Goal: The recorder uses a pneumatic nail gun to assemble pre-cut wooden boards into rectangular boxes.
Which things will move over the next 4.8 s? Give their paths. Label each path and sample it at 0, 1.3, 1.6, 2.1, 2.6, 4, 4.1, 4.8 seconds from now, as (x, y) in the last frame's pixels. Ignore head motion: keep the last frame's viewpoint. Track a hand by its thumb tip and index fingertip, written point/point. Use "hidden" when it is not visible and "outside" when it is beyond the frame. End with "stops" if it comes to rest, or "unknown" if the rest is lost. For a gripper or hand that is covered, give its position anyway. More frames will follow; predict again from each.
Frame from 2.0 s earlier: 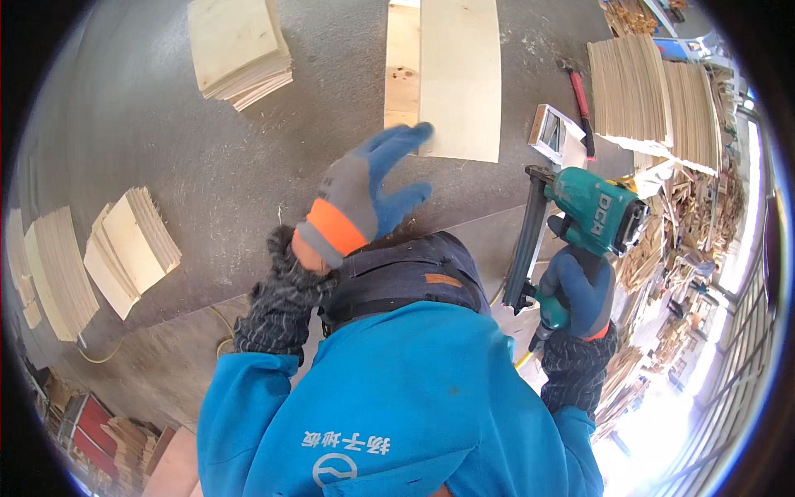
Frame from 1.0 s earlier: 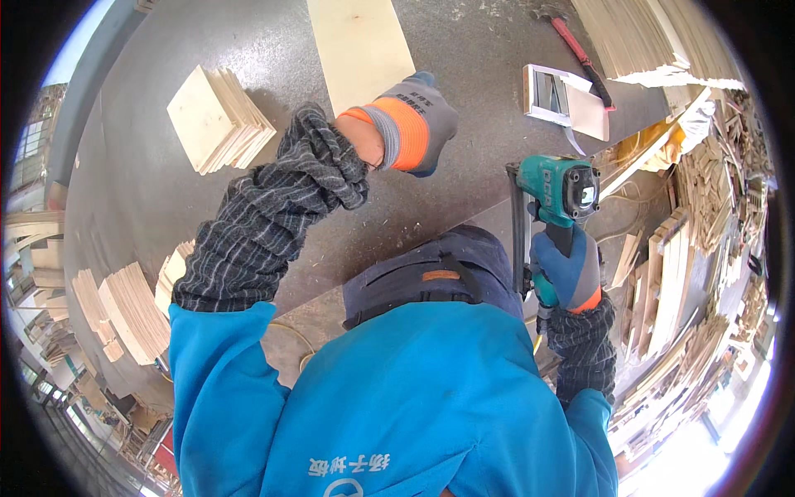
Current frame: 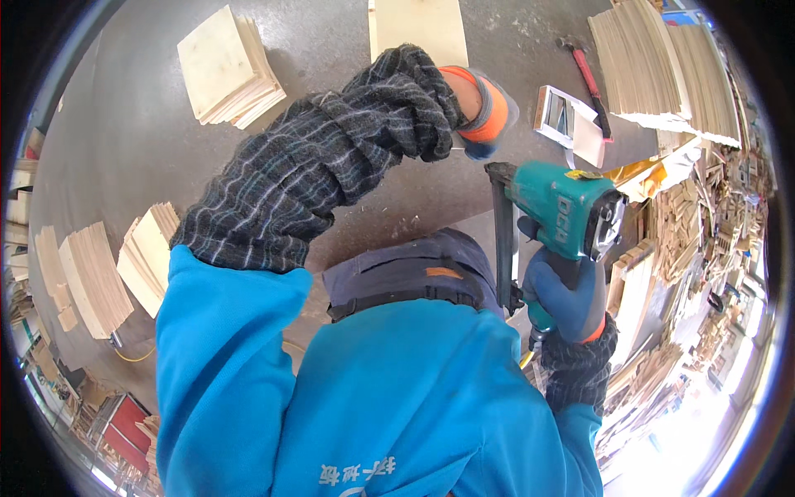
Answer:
teal pneumatic nail gun: (556, 230) (533, 195) (534, 195) (556, 213) (585, 245) (545, 191) (555, 193) (531, 188)
rectangular wooden box frame: (420, 35) (418, 31) (419, 31) (415, 26) (424, 73) (417, 75) stops
left hand: (475, 145)/(468, 126) (468, 150)/(482, 128) (468, 153)/(481, 132) (471, 150)/(483, 130) (419, 90)/(374, 34) (430, 157)/(402, 114) stops
right hand: (537, 268)/(534, 257) (509, 233)/(511, 239) (507, 234)/(509, 238) (525, 250)/(521, 234) (572, 274)/(565, 240) (526, 228)/(516, 213) (527, 232)/(518, 225) (509, 233)/(500, 203)

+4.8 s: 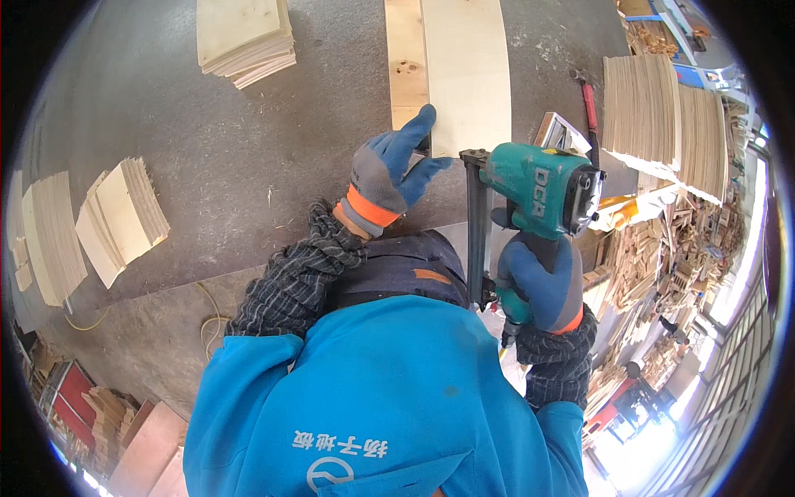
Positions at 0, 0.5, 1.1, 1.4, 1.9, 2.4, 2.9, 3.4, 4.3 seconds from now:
teal pneumatic nail gun: (530, 209) (560, 212) (556, 215) (571, 217) (497, 172) (507, 162) (526, 172) stops
rectangular wooden box frame: (451, 72) (453, 73) (456, 76) (449, 71) (469, 48) (459, 56) (478, 116) (486, 133) (424, 125)
left hand: (444, 162)/(432, 111) (443, 161)/(429, 112) (445, 161)/(431, 113) (437, 159)/(422, 112) (400, 125)/(389, 83) (410, 78)/(415, 74) (380, 114)/(387, 107) (349, 166)/(353, 135) (303, 206)/(312, 172)
right hand: (517, 250)/(505, 219) (555, 243)/(543, 213) (550, 241)/(535, 216) (557, 245)/(547, 220) (501, 204)/(517, 191) (458, 160)/(470, 157) (434, 202)/(447, 186) (520, 203)/(531, 191) (449, 166)/(446, 170)

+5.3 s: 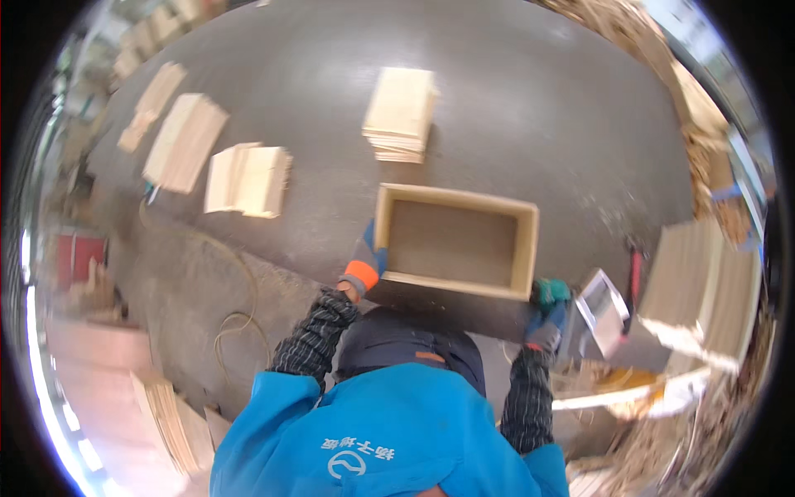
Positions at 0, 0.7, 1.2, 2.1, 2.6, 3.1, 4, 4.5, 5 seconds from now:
rectangular wooden box frame: (456, 242) (477, 249) (477, 249) (477, 249) (477, 249) (477, 249) (477, 249) hidden hidden
knotty plywood panel: hidden (190, 127) (190, 127) (192, 127) (194, 98) (392, 128) (476, 294) (472, 253) (474, 252)
left hand: (386, 249)/(380, 220) (325, 213)/(317, 206) (190, 178)/(176, 179) (189, 159)/(183, 155) (154, 142)/(155, 140) (252, 141)/(265, 133) (386, 249)/(387, 228) (406, 215)/(396, 180) (400, 276)/(410, 244)
right hand: (539, 307)/(564, 292) (566, 317)/(566, 292) (518, 261)/(525, 243) (528, 265)/(544, 259) (537, 351)/(552, 353) (584, 298)/(594, 276) (588, 316)/(579, 306) (563, 270)/(581, 265) (527, 323)/(544, 300)

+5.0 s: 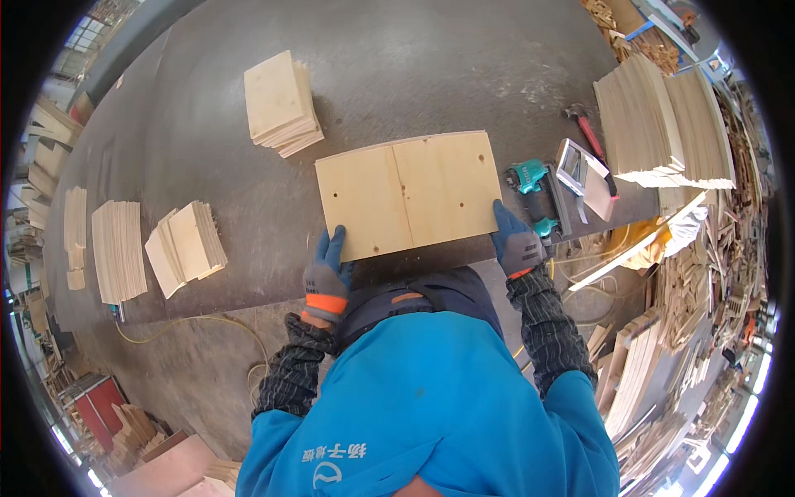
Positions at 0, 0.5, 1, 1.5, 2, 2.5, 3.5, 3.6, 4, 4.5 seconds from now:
teal pneumatic nail gun: (537, 193) (537, 193) (537, 193) (537, 193) (537, 193) (537, 193) (531, 183) (531, 184) (557, 191) (554, 206)
knotty plywood panel: (409, 195) (408, 191) (408, 191) (410, 184) (424, 148) stops
left hand: (353, 258)/(343, 225) (350, 252)/(341, 227) (351, 258)/(342, 230) (349, 246)/(343, 223) (355, 202)/(354, 179) (355, 209)/(353, 183) (466, 192)/(472, 170) stops
right hand: (497, 231)/(502, 202) (498, 229)/(499, 200) (497, 232)/(500, 200) (504, 222)/(500, 197) (518, 188)/(507, 166) (510, 188)/(501, 165) (522, 204)/(547, 182) (520, 204)/(546, 182) (550, 207)/(550, 206) (549, 224)/(540, 223)

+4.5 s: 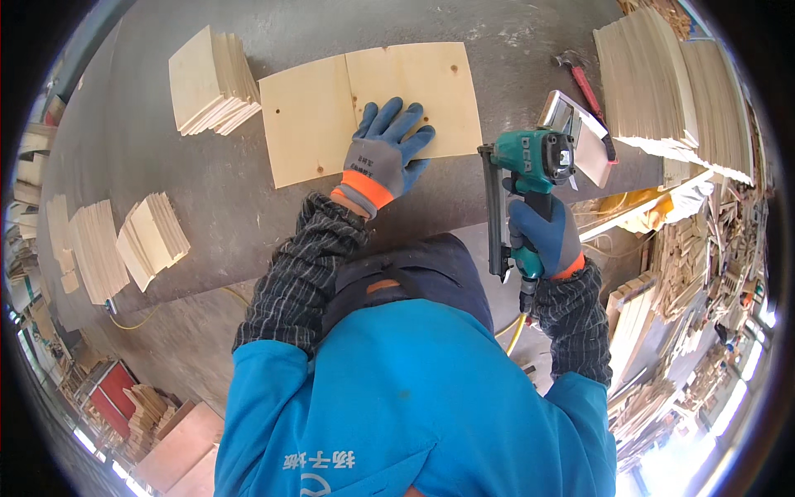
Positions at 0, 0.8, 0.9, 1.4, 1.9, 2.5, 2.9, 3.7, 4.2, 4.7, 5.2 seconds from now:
teal pneumatic nail gun: (528, 180) (508, 178) (507, 177) (508, 180) (549, 225) (462, 272) (365, 266) (239, 238) (239, 236) (240, 234) (281, 248)
knotty plywood panel: (370, 109) (371, 111) (370, 111) (370, 111) (369, 110) (364, 108) (360, 110) (354, 105) stops
right hand: (518, 204)/(509, 199) (511, 202)/(507, 191) (510, 199)/(506, 190) (513, 199)/(507, 190) (553, 231)/(545, 212) (480, 280)/(484, 262) (410, 279)/(414, 262) (325, 238)/(336, 228) (320, 237)/(334, 224) (320, 236)/(335, 226) (360, 252)/(365, 227)

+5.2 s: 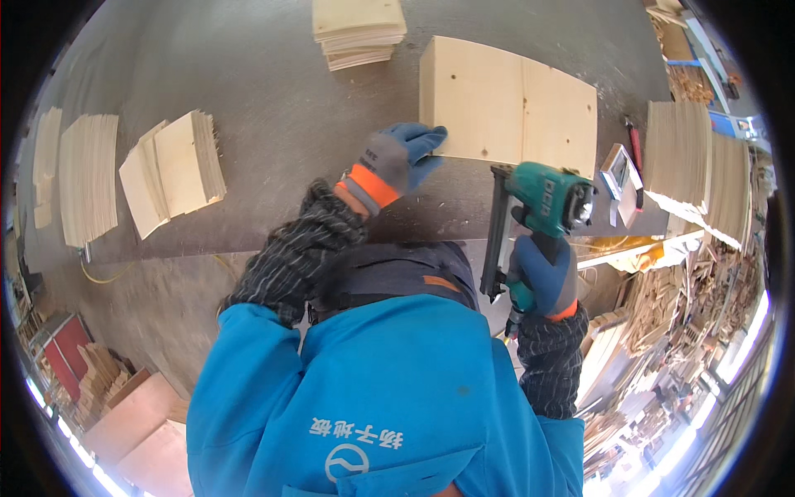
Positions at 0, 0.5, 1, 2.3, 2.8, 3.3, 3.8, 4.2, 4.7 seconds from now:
teal pneumatic nail gun: (538, 219) (565, 262) (577, 244) (574, 210) (578, 209) (606, 244) (598, 281) (624, 305) (603, 390)
rectangular wooden box frame: (427, 87) hidden hidden hidden hidden hidden (537, 173) (537, 173) hidden
left hand: (440, 161)/(444, 136) (518, 162)/(538, 124) (511, 158)/(533, 129) (514, 161)/(537, 131) (515, 162)/(537, 131) (548, 206)/(571, 160) (547, 308)/(581, 262) (580, 318)/(607, 287) (598, 257)/(596, 250)
right hand: (521, 240)/(516, 217) (554, 275)/(551, 256) (565, 256)/(558, 238) (564, 222)/(557, 210) (569, 222)/(560, 211) (603, 261)/(594, 235) (595, 294)/(587, 291) (624, 312)/(616, 307) (602, 389)/(597, 384)

